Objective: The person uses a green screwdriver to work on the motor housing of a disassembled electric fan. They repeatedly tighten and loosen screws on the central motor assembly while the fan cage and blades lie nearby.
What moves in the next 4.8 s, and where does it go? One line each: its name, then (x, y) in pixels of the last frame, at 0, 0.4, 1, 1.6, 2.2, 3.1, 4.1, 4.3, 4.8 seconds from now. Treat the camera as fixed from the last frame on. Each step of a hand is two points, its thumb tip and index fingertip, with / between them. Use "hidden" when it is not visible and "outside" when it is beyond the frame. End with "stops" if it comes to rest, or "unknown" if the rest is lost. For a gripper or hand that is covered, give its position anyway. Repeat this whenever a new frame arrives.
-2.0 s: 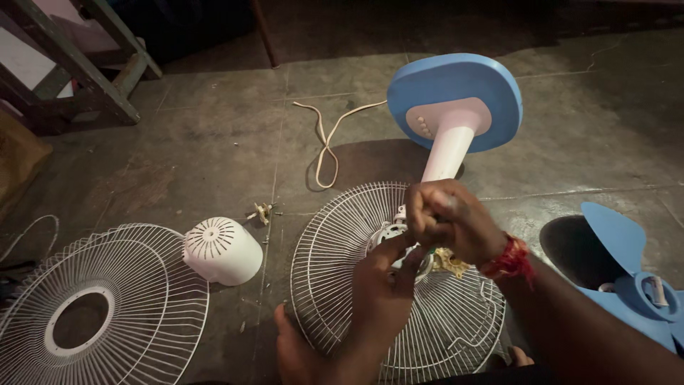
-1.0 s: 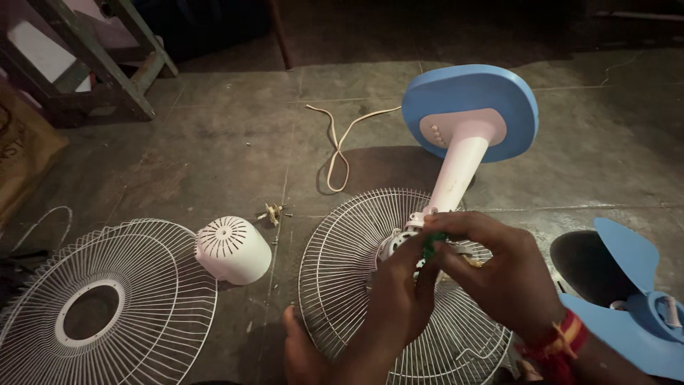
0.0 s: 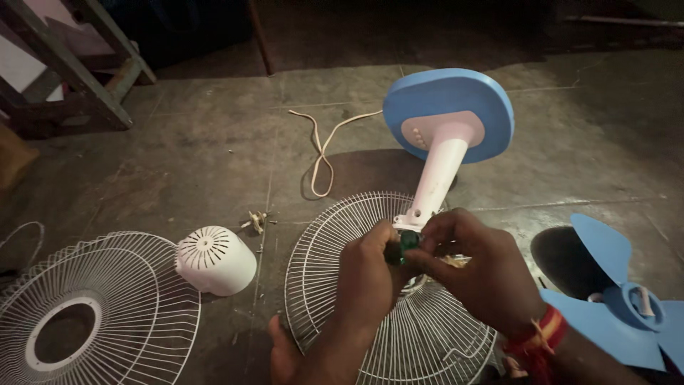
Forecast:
green-handled screwdriver: (405, 246) (420, 254) (427, 249) (426, 252) (433, 253) (419, 257) (353, 235) (359, 235) (360, 238)
left hand: (420, 252)/(396, 247) (438, 266)/(428, 214) (424, 263)/(429, 241) (435, 265)/(430, 233) (441, 270)/(445, 233) (433, 272)/(417, 240) (372, 241)/(355, 244) (377, 242)/(360, 246) (377, 241)/(361, 248)
right hand: (416, 263)/(429, 237) (428, 260)/(419, 226) (440, 261)/(410, 221) (436, 258)/(418, 227) (440, 263)/(417, 241) (417, 273)/(413, 250) (410, 286)/(413, 283) (405, 285)/(412, 284) (403, 278)/(424, 284)

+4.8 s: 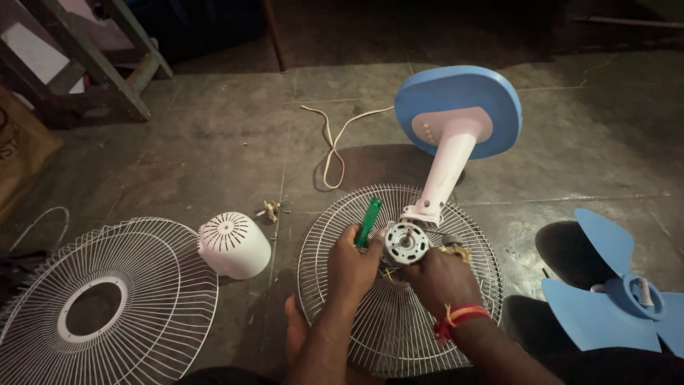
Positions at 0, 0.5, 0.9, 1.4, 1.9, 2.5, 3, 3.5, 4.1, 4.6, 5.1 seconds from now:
right hand: (405, 267)/(425, 273) (418, 259)/(423, 264) (414, 271)/(419, 273) (409, 271)/(419, 277) (405, 269)/(418, 274) (411, 266)/(413, 275) (416, 268)/(422, 271) (408, 271)/(416, 275) (412, 269)/(420, 279) (405, 266)/(426, 269) (414, 273)/(416, 284)

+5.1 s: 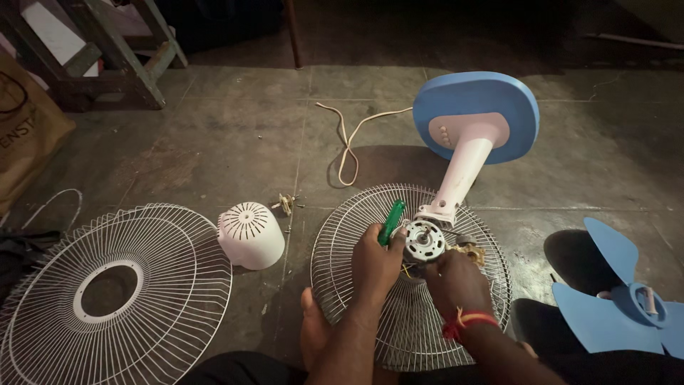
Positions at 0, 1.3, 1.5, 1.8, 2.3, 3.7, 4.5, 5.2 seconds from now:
green-handled screwdriver: (390, 228) (389, 228) (387, 225) (404, 260) (400, 276) (413, 269) (408, 263) (480, 234)
left hand: (405, 231)/(389, 237) (404, 230)/(389, 238) (404, 225)/(392, 239) (418, 253)/(412, 275) (416, 272)/(422, 283) (437, 268)/(428, 277) (436, 273)/(435, 264) (434, 291)/(421, 272)
right hand: (431, 272)/(432, 283) (426, 267)/(427, 267) (420, 270)/(432, 273) (429, 264)/(438, 268) (427, 276)/(432, 278) (428, 272)/(432, 280) (400, 281)/(415, 269) (496, 231)/(511, 209)

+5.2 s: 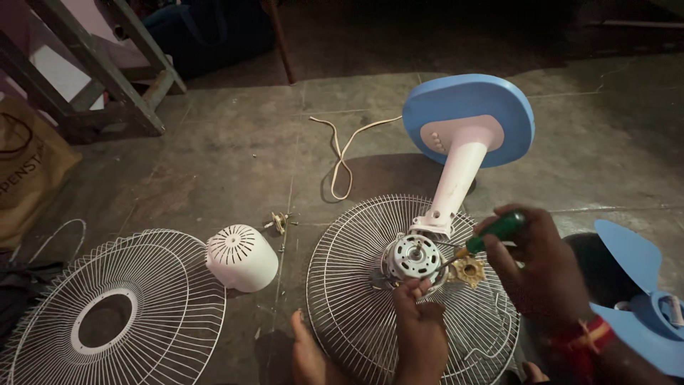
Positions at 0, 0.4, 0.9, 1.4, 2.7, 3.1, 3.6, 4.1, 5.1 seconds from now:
green-handled screwdriver: (474, 245) (468, 253) (467, 256) (467, 262) (454, 254) stops
right hand: (491, 241)/(505, 216) (479, 252)/(490, 230) (479, 256)/(489, 231) (469, 262)/(466, 246) (464, 253)/(464, 225) (466, 252)/(467, 227) (473, 245)/(477, 221) (473, 243)/(473, 220) (462, 247)/(464, 221)

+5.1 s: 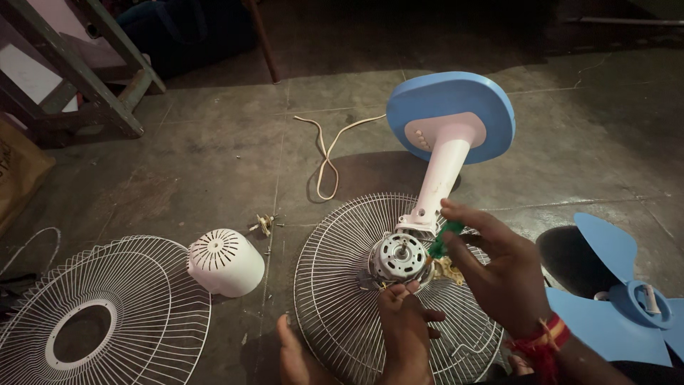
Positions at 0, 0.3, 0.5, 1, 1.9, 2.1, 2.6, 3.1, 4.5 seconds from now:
green-handled screwdriver: (437, 248) (437, 248) (436, 246) (438, 248) (437, 246) (437, 248) (435, 254) (458, 240) (441, 256)
left hand: (411, 299)/(409, 288) (411, 296)/(405, 286) (414, 295)/(405, 287) (413, 296)/(405, 287) (413, 286)/(407, 291) (416, 299)/(405, 289) (410, 289)/(407, 283) (430, 305)/(407, 284) (398, 267)/(396, 255)
right hand: (443, 246)/(445, 220) (444, 244)/(442, 217) (438, 248)/(443, 221) (441, 246)/(444, 220) (442, 247)/(447, 220) (450, 238)/(453, 219) (447, 244)/(449, 225) (485, 229)/(491, 214) (453, 248)/(457, 227)

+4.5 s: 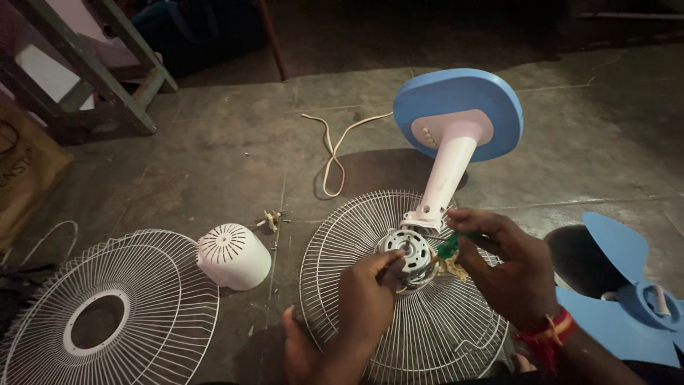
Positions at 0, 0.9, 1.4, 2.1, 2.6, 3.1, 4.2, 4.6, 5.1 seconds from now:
green-handled screwdriver: (445, 251) (443, 254) (440, 262) (440, 260) (428, 258) (418, 251) (432, 263) hidden hidden
left hand: (402, 262)/(400, 250) (411, 262)/(418, 249) (408, 260)/(414, 247) (441, 272)/(447, 256) (442, 249)/(436, 237) (429, 259)/(422, 250) (439, 269)/(435, 254) (439, 253)/(426, 248) (428, 260)/(425, 251)
right hand: (456, 243)/(460, 223) (455, 250)/(458, 236) (459, 275)/(461, 263) (454, 269)/(446, 249) (431, 219)/(420, 234) (399, 206)/(421, 230) (425, 201)/(441, 236) (417, 201)/(418, 230) (407, 187)/(419, 221)

